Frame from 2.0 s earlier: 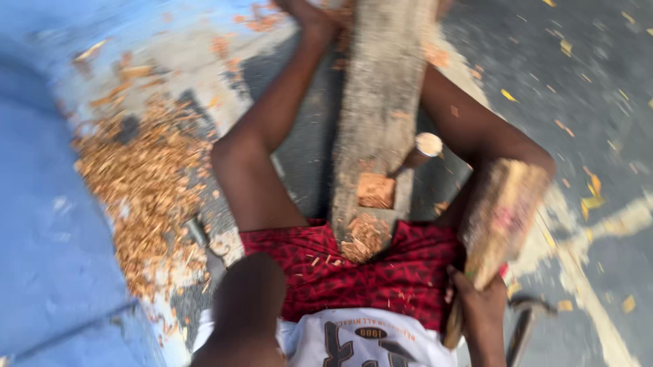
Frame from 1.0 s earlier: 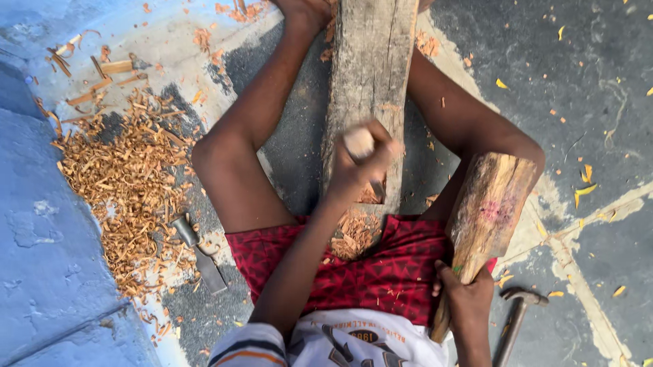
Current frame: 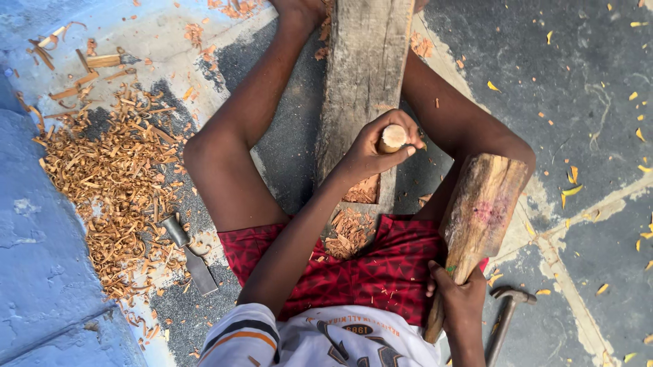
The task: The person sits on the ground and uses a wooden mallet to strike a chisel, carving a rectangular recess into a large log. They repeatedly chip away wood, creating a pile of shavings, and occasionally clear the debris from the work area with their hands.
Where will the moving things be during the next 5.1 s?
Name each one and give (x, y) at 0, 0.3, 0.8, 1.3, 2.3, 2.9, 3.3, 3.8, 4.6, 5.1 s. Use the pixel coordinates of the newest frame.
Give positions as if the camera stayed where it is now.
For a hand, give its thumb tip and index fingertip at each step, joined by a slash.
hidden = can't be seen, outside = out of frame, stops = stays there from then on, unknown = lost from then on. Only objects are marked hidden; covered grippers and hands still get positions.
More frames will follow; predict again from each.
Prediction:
wooden mallet: (476, 226) (480, 224) (515, 181) (435, 170) (582, 181) (591, 247) (504, 150) (495, 210) (485, 132) (499, 119)
wooden-handled chisel: (388, 148) (396, 131) (395, 150) (401, 148) (412, 143) (413, 141) (414, 135) (412, 114) (410, 122) (411, 120)
left hand: (414, 150)/(406, 140) (430, 123)/(406, 132) (424, 147)/(405, 152) (431, 160)/(429, 143) (440, 144)/(431, 141) (441, 140)/(430, 140) (443, 134)/(433, 135) (437, 108)/(430, 111) (437, 122)/(434, 119) (437, 119)/(435, 116)
right hand: (432, 264)/(440, 263) (435, 263)/(443, 263) (435, 259)/(444, 260) (407, 240)/(420, 235) (545, 229)/(525, 213) (612, 215)/(569, 209) (487, 223)/(466, 231) (477, 246)/(465, 257) (469, 204)/(461, 206) (485, 205)/(477, 214)

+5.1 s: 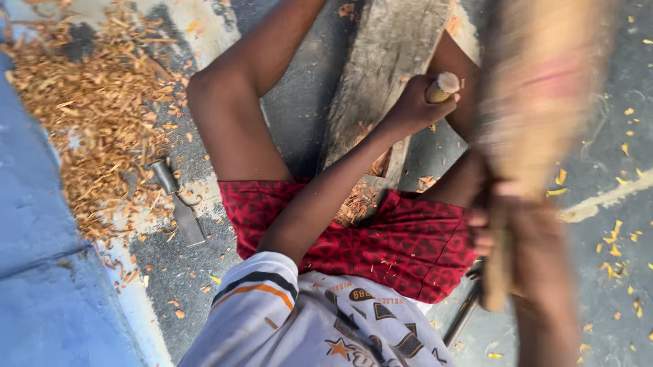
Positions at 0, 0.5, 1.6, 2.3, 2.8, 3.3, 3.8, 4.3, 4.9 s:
wooden mallet: (536, 107) (487, 118) (474, 112) (502, 112) (466, 121) (528, 74) (608, 97) (598, 161) (599, 93)
wooden-handled chisel: (433, 97) (430, 93) hidden (431, 90) (423, 86) (429, 92) stops
left hand: (458, 100)/(456, 97) (456, 105)/(457, 94) (457, 107)/(454, 94) (454, 93)/(450, 92) (452, 91)/(450, 87) (450, 95)/(445, 96) stops
right hand: (502, 190)/(490, 199) (483, 184)/(475, 192) (473, 162)/(461, 165) (511, 164)/(473, 180) (458, 161)/(445, 176) (500, 138)/(495, 152) (553, 112)/(527, 141) (615, 135)/(566, 147) (537, 133)/(503, 157)

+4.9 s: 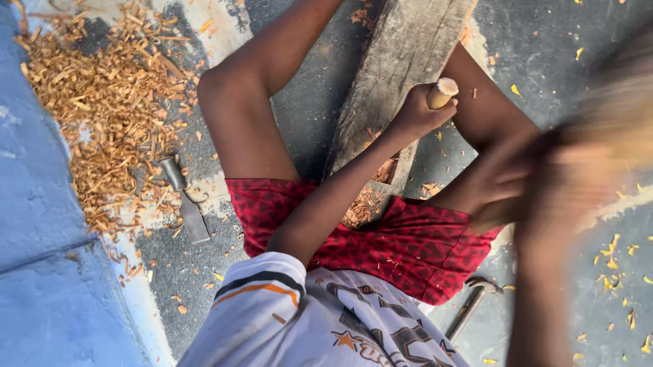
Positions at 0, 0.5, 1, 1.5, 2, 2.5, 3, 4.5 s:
wooden mallet: (607, 117) (608, 141) (615, 202) (548, 141) (424, 192) (431, 194) (585, 226) (473, 170)
wooden-handled chisel: (434, 102) (435, 103) (438, 107) (396, 139) (363, 130) (399, 136) (416, 151) hidden
left hand: (455, 104)/(450, 102) (457, 107)/(452, 106) (460, 113)/(459, 109) (425, 133)/(421, 125) (391, 119)/(372, 129) (431, 128)/(410, 135) (446, 152)/(426, 149) (470, 142)/(476, 127)
right hand: (544, 152)/(510, 172) (599, 135)/(556, 159) outside/(594, 189) (503, 214)/(490, 217) (414, 219)/(403, 230) (421, 214)/(409, 227) (470, 260)/(482, 233) (462, 230)/(475, 219)

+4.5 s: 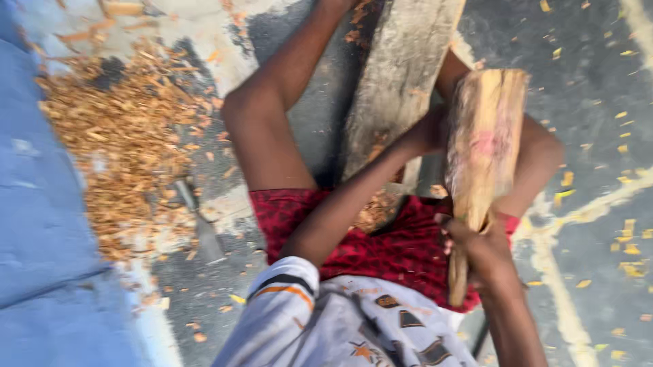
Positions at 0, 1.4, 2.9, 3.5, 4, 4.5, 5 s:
wooden mallet: (482, 158) (557, 129) (600, 175) (616, 228) (620, 169) (609, 118) (487, 161)
wooden-handled chisel: hidden (454, 111) (451, 108) (441, 108) (439, 105) (440, 104) (423, 102)
left hand: (474, 136)/(476, 122) (471, 120)/(464, 114) (471, 113)/(466, 109) (462, 109)/(461, 103) (460, 110)/(455, 109) (460, 107)/(454, 104) (452, 101)/(447, 96)
right hand: (480, 218)/(492, 206) (503, 211)/(498, 201) (578, 168)/(542, 168) outside/(604, 164) (637, 163)/(581, 180) (629, 163)/(573, 172) (497, 168)/(475, 184)

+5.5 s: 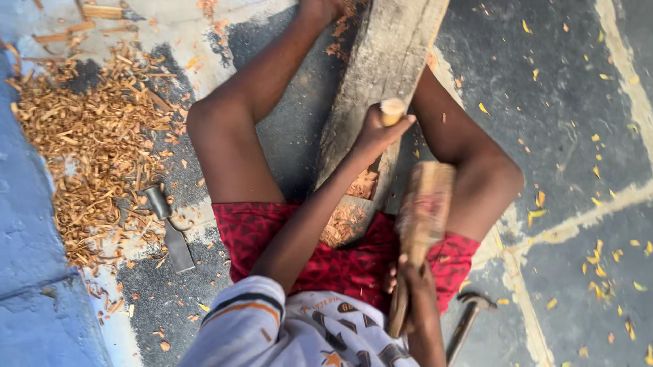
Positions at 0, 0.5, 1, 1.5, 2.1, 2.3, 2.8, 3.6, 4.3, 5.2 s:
wooden mallet: (421, 224) (405, 221) (414, 216) (403, 231) (526, 218) (469, 223) (416, 223) (403, 225) (405, 229) (538, 201)
wooden-handled chisel: (387, 122) (363, 130) (375, 123) (370, 129) (369, 137) (363, 137) (360, 141) (378, 150) (397, 157) (402, 124)
left hand: (413, 121)/(406, 121) (388, 120)/(372, 129) (402, 111)/(394, 113) (397, 125)/(386, 127) (400, 131)/(399, 111) (393, 126)/(393, 113) (389, 131)/(376, 138) (407, 136)/(387, 151) (423, 155)/(403, 161) (431, 125)/(421, 129)
right hand: (405, 256)/(405, 253) (408, 234)/(394, 237) (427, 208)/(415, 194) (402, 241)/(395, 243) (487, 280)/(473, 233) (479, 272)/(429, 243) (433, 233)/(396, 227) (417, 227)/(389, 231) (420, 230)/(389, 235) (446, 256)/(451, 250)

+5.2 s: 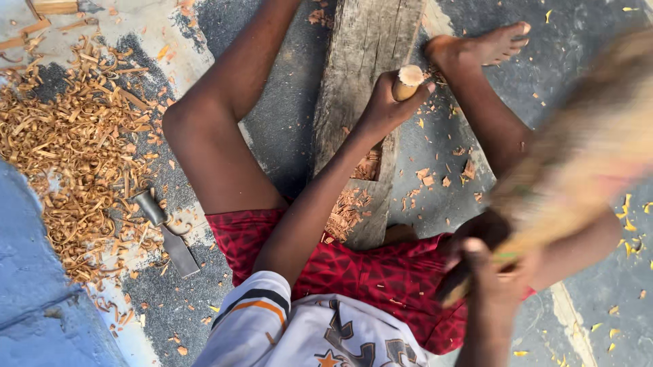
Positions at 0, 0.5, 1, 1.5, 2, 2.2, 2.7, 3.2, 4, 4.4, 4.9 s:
wooden mallet: (571, 163) (569, 115) (611, 223) (603, 79) (474, 100) (649, 184) (505, 67) (450, 104) (629, 261) (469, 94) (447, 86)
wooden-handled chisel: (402, 92) (419, 103) (418, 89) (417, 87) (418, 81) (417, 83) (425, 84) (418, 84) (409, 83) (404, 80) hidden
left hand: (434, 88)/(423, 95) (444, 103)/(436, 105) (440, 91)/(435, 92) (437, 87)/(436, 86) (440, 89)/(438, 84) (437, 85)/(434, 84) (441, 87)/(437, 85) (439, 91)/(440, 72) (430, 83)/(426, 85) (428, 82)/(430, 76) (429, 83)/(424, 87)
right hand: (466, 235)/(470, 228) (462, 203)/(473, 172) (587, 185)/(582, 158) (557, 171)/(538, 166) (489, 133)/(473, 153) (614, 122)/(596, 132) (539, 118)/(530, 128) (484, 142)/(480, 148) outside (505, 141)/(490, 133) (472, 146)/(457, 137)

